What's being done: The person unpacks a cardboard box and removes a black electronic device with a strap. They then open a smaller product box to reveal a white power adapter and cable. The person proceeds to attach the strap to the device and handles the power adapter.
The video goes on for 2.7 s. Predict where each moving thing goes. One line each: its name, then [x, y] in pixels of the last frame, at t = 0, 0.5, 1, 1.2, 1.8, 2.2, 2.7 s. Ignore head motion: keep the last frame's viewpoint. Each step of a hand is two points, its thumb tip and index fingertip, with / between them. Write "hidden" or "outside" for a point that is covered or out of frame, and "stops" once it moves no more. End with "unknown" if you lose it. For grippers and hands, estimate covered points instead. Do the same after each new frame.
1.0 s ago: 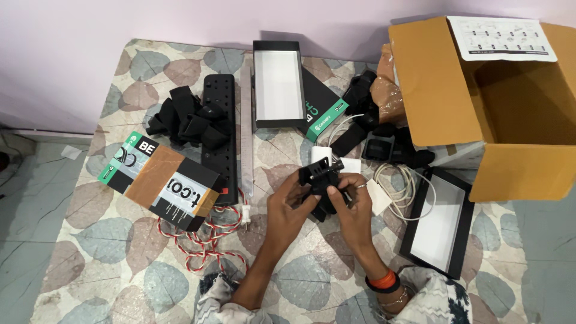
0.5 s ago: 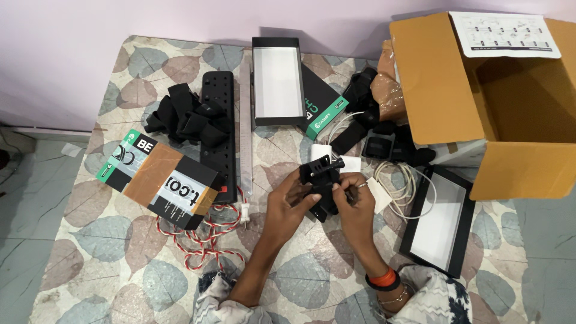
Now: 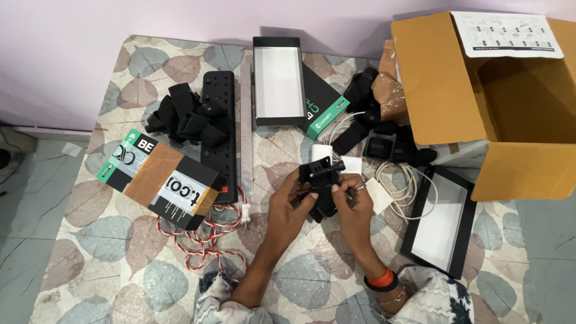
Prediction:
right hand: [335, 187]/[339, 191] [327, 192]/[338, 190] [332, 188]/[341, 190] [334, 188]/[342, 193] [343, 181]/[339, 184] [347, 178]/[339, 183] [340, 184]/[335, 184]

